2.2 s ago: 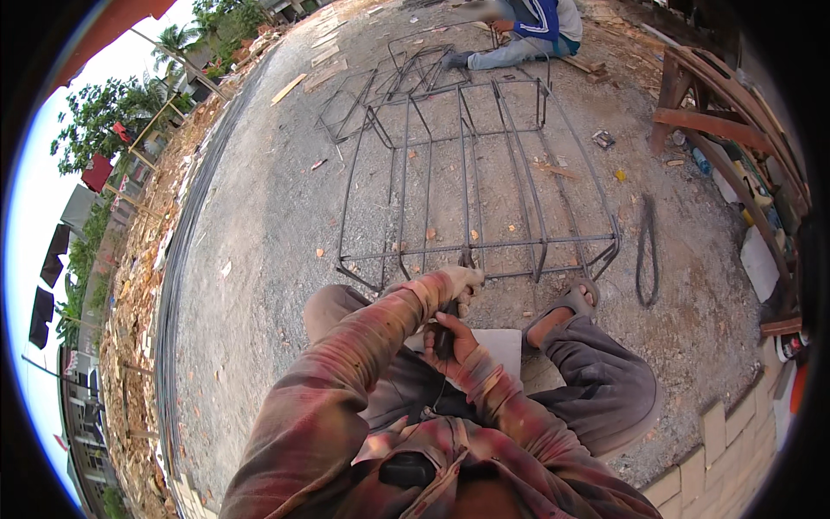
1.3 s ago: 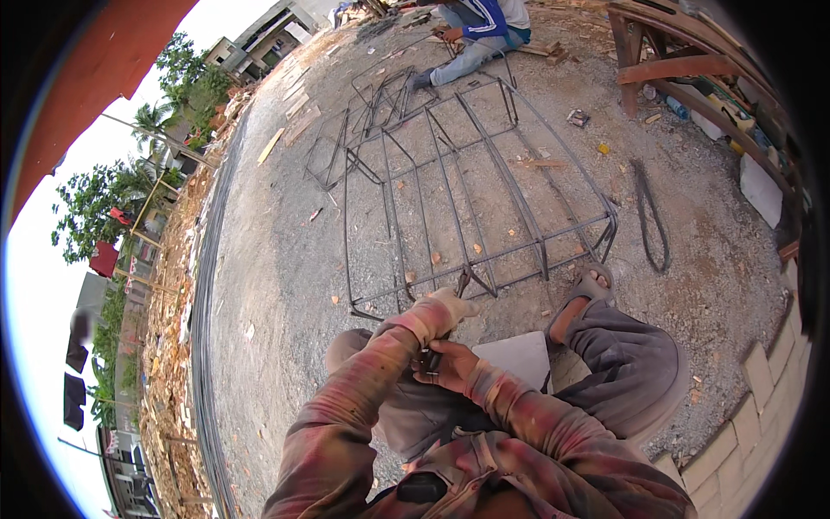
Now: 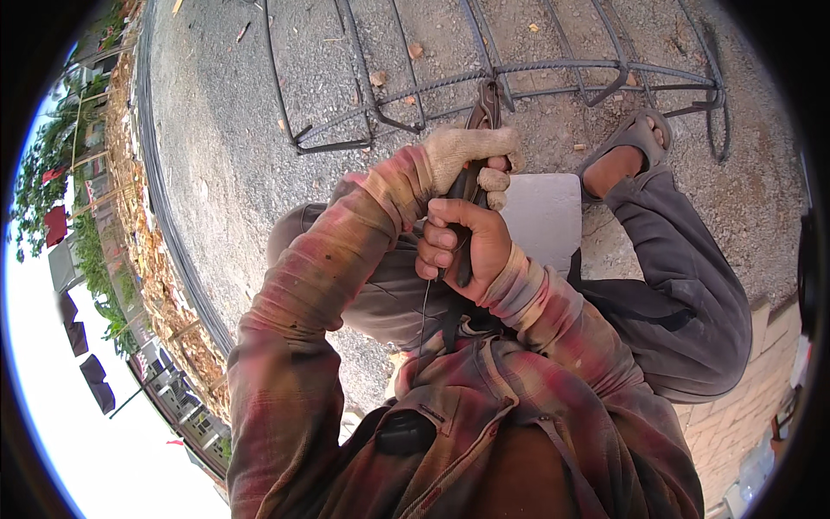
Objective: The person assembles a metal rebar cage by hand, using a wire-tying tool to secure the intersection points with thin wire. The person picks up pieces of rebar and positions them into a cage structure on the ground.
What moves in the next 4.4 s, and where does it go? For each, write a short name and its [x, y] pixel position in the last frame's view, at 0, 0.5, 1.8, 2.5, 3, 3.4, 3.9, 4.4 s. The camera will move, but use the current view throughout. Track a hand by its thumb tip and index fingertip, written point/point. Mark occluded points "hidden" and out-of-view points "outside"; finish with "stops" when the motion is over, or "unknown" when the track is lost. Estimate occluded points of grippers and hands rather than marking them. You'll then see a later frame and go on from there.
black pincers with orange-banded handles: [475, 175] [476, 169] [482, 171] [521, 192] [507, 179] [501, 171] [495, 169] [554, 182]
thin piece of tie wire: [425, 301] [432, 262] [459, 121] [476, 117] [467, 101] [445, 255] [427, 245] [407, 236]
left hand: [514, 129]/[514, 155] [489, 136]/[480, 125] [465, 129]/[470, 133] [471, 122]/[471, 118] [474, 112]/[477, 119] [476, 116]/[482, 122] [471, 109]/[471, 106] [474, 113]/[476, 112]
right hand: [439, 195]/[440, 218] [449, 194]/[442, 206] [460, 187]/[455, 206] [501, 219]/[490, 217] [497, 228]/[485, 211] [490, 219]/[482, 199] [484, 189]/[481, 201] [507, 222]/[515, 180]

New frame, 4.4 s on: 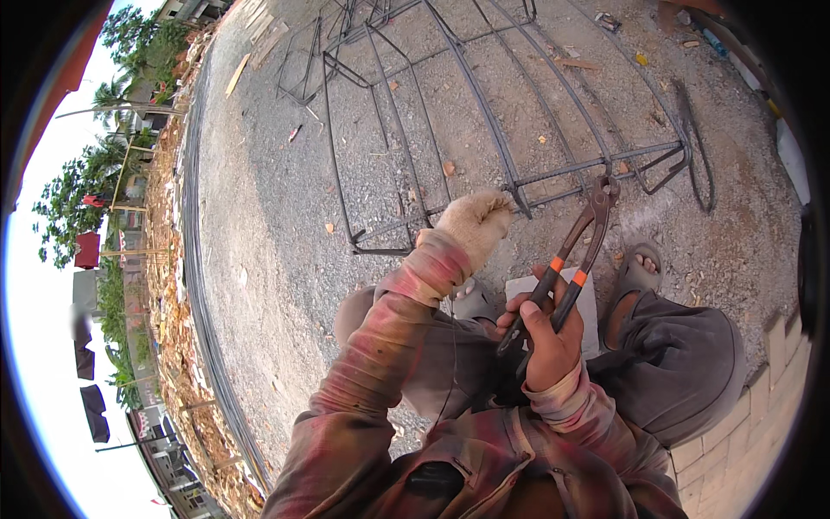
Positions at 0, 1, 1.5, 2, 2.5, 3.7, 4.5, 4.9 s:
black pincers with orange-banded handles: [568, 266] [78, 290] [25, 306] [156, 183] [153, 192] [142, 18] hidden hidden
thin piece of tie wire: [453, 324] [45, 147] hidden hidden [30, 331] hidden hidden hidden
right hand: [536, 300]/[539, 270] [65, 423]/[80, 384] unknown

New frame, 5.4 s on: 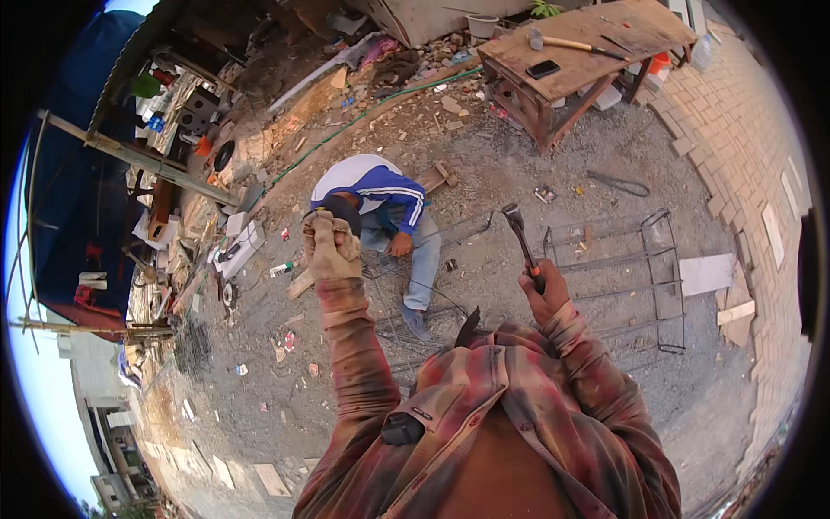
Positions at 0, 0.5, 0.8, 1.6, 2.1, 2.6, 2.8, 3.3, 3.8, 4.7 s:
black pincers with orange-banded handles: [527, 252] [549, 360] [542, 331] [521, 330] [537, 310] [544, 312] [542, 313] [542, 311] [545, 297] [545, 297]
thin piece of tie wire: [318, 214] hidden hidden [516, 255] [546, 286] [553, 301] [551, 299] [543, 289] [536, 276] [556, 282]
left hand: [333, 218]/[339, 220] [477, 318]/[475, 315] [479, 291]/[478, 288] [520, 254]/[515, 255] [544, 287]/[542, 285] [551, 301]/[551, 299] [548, 300]/[548, 299] [541, 289]/[541, 290] [542, 272]/[541, 274] [560, 281]/[560, 282]
right hand: [527, 282]/[535, 277] [541, 377]/[549, 371] [531, 350]/[539, 353] [506, 334]/[504, 341] [527, 318]/[534, 321] [555, 315]/[555, 318] [554, 318]/[553, 322] [546, 319]/[549, 326] [556, 286]/[570, 280] [560, 283]/[576, 286]

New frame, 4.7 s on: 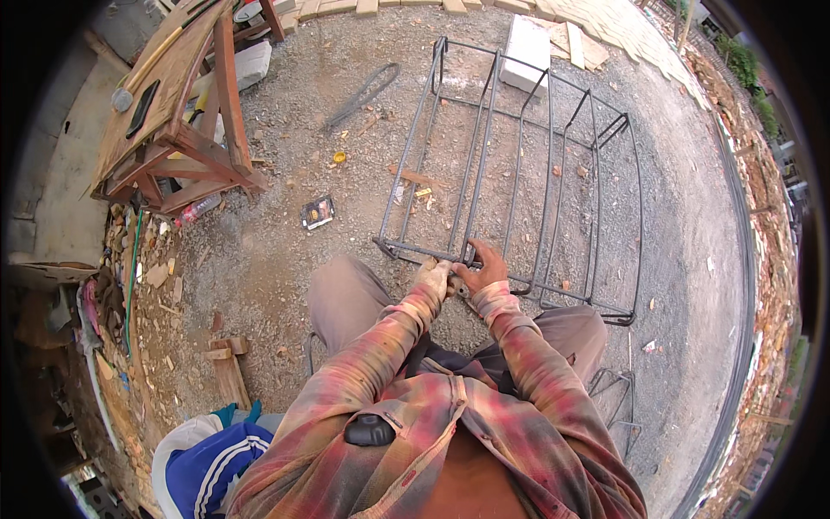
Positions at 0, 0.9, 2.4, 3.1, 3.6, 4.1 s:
thin piece of tie wire: [447, 269] [443, 271] [458, 274] [472, 269] [473, 259] [457, 267]
left hand: [449, 262]/[450, 262] [444, 261]/[445, 265] [460, 273]/[454, 279] [467, 266]/[456, 272] [472, 261]/[455, 265] [463, 265]/[448, 266]
right hand: [458, 266]/[474, 239] [450, 227]/[455, 228] [474, 287]/[473, 281] [474, 271]/[481, 260] [481, 256]/[475, 251] [467, 268]/[469, 266]

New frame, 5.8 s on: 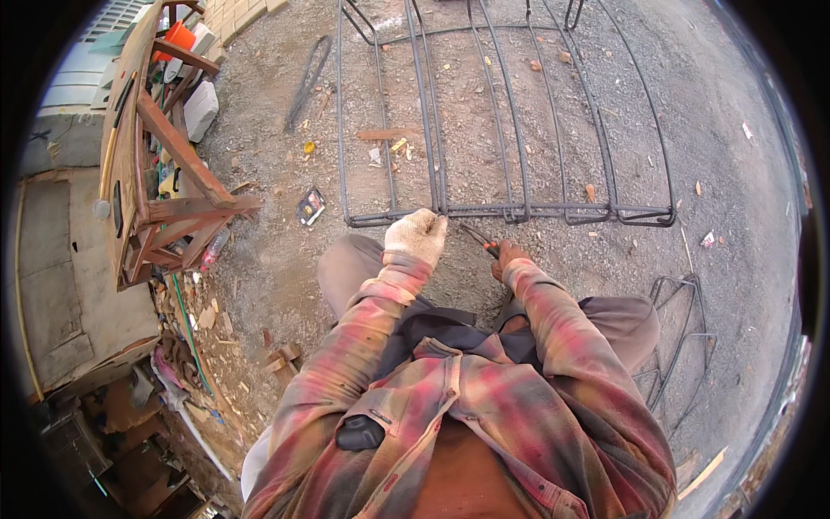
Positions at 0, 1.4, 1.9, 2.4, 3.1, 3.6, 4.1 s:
black pincers with orange-banded handles: [489, 245] [472, 269] [461, 275] [461, 271] [468, 274] [466, 264] [475, 268]
thin piece of tie wire: [442, 218] [455, 221] [446, 232] [444, 244] [458, 216] stops
left hand: [445, 222]/[438, 224] [456, 233]/[455, 226] [443, 276]/[438, 242] [444, 332]/[455, 327] [485, 242]/[483, 257] [480, 248]/[480, 247] [487, 240]/[488, 258]
right hand: [500, 264]/[508, 253] [471, 303]/[478, 287] [465, 280]/[459, 306] [444, 289]/[461, 304] [460, 311]/[456, 308] [450, 295]/[462, 285] [461, 315]/[469, 306]

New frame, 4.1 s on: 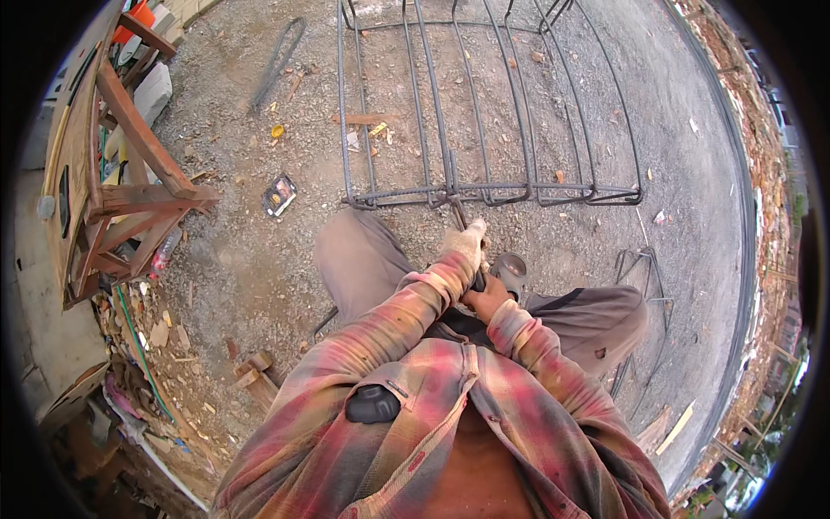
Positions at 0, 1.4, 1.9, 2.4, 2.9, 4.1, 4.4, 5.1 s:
black pincers with orange-banded handles: [471, 247] [483, 239] [491, 244] [483, 245] [491, 253] [478, 246] [482, 248] [486, 247]
thin piece of tie wire: [453, 199] [456, 195] [462, 199] [452, 195] [474, 219] [455, 217] [462, 219] [474, 222]
left hand: [479, 219]/[481, 236] [476, 195]/[487, 223] [479, 195]/[497, 217] [479, 197]/[488, 219] [494, 237]/[493, 242] [480, 241]/[476, 238] [485, 247]/[478, 238] [485, 228]/[470, 231]
right hand: [461, 294]/[465, 285] [476, 284]/[483, 287] [487, 281]/[490, 281] [483, 275]/[475, 281] [494, 288]/[488, 288] [478, 269]/[482, 253] [489, 257]/[493, 250] [498, 253]/[497, 251]

